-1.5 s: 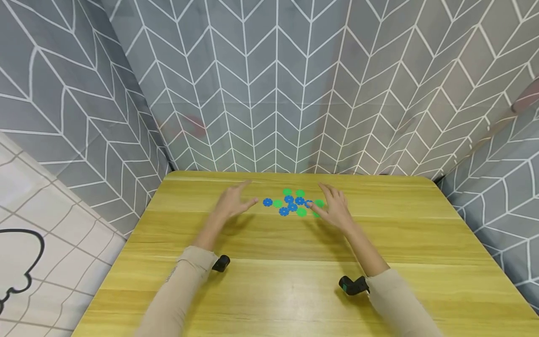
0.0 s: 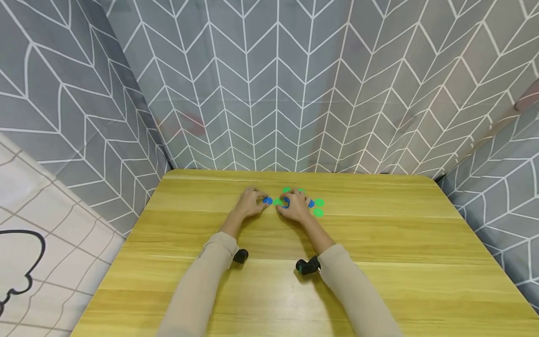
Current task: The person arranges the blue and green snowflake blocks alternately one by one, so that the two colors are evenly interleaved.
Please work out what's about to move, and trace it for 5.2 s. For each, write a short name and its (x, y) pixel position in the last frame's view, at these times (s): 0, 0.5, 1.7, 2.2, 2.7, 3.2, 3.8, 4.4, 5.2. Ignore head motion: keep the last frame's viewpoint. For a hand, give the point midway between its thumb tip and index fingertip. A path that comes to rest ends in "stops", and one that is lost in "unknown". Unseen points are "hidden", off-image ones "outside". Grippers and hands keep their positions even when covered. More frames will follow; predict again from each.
blue snowflake block: (268, 200) (268, 201) (267, 202) (266, 202) (267, 202) (267, 203) (267, 202) (271, 221) (269, 218)
left hand: (267, 201) (266, 202) (263, 204) (263, 204) (263, 204) (263, 205) (262, 205) (263, 208) (268, 221)

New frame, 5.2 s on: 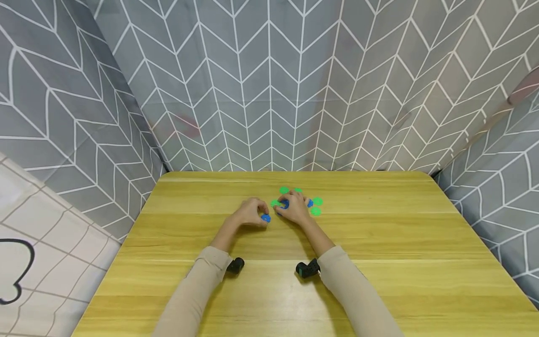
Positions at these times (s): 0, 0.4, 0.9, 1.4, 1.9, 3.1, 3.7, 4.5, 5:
blue snowflake block: (266, 218) (263, 215) (262, 210) (261, 208) (253, 204) (217, 219) stops
green snowflake block: (275, 203) (275, 203) (275, 203) (276, 203) (275, 204) (275, 204) (259, 209) (230, 222) (227, 221)
left hand: (265, 221) (263, 219) (262, 212) (259, 209) (251, 205) (214, 221) stops
right hand: (275, 205) (275, 205) (274, 206) (274, 206) (274, 206) (273, 207) (258, 212) (227, 225) (224, 225)

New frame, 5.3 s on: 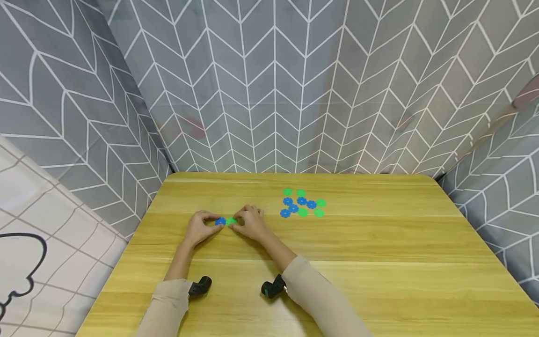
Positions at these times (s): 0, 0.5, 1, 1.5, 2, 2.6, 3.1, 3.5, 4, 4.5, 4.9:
blue snowflake block: (285, 213) (285, 213) (285, 213) (284, 214) (284, 215) (284, 215) (284, 216) (284, 216) (283, 217) (258, 216) (244, 223)
left hand: (218, 224) (217, 224) (218, 224) (218, 224) (218, 224) (218, 222) (229, 222) stops
right hand: (228, 224) (253, 215) (281, 218) (281, 216) (283, 218) (283, 218) (283, 218) (283, 219) (283, 220) (257, 221) (242, 227)

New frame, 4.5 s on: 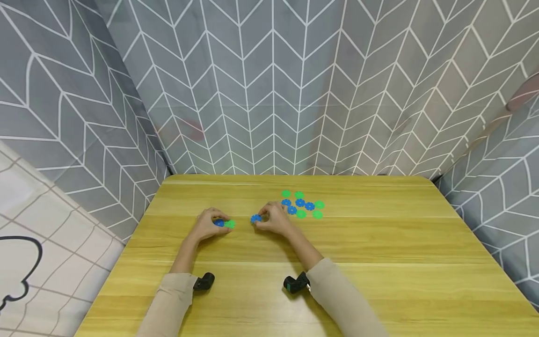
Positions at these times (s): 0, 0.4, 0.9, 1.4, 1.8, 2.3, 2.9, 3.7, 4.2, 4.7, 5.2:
blue snowflake block: (256, 218) (243, 225) stops
right hand: (255, 223) (241, 229) (237, 231) (237, 230) (237, 230) (247, 223) (283, 200) stops

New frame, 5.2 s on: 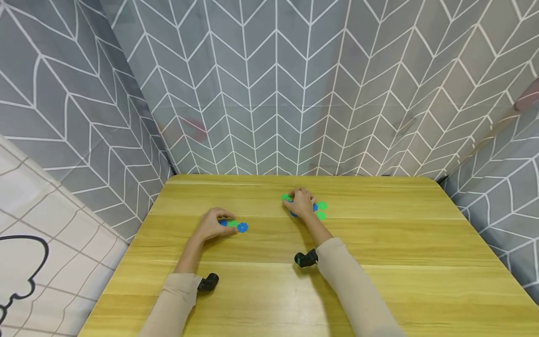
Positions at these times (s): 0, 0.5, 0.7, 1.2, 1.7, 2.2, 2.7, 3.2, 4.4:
green snowflake block: (286, 198) (286, 198) (286, 199) (281, 199) (260, 221) (256, 227) stops
right hand: (285, 199) (285, 199) (285, 200) (280, 202) (259, 223) (254, 229) (251, 230) (258, 222) (283, 209)

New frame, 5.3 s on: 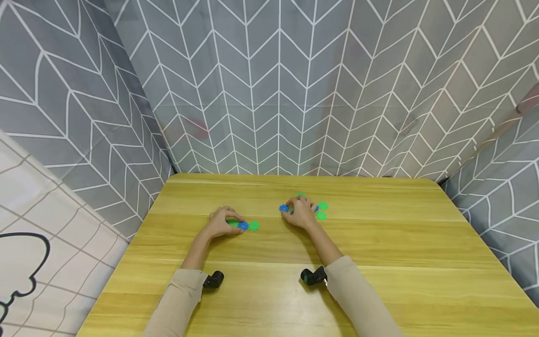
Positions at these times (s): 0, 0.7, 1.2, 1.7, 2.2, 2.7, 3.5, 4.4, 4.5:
blue snowflake block: (284, 208) (284, 210) (282, 211) (281, 211) (281, 210) (282, 211) (282, 211) (275, 216) (270, 220)
left hand: (240, 229) (241, 228) (240, 229) (240, 229) (242, 228) (249, 227) stops
right hand: (282, 210) (282, 211) (281, 212) (282, 213) (282, 213) (283, 213) (283, 214) (275, 219) (272, 223)

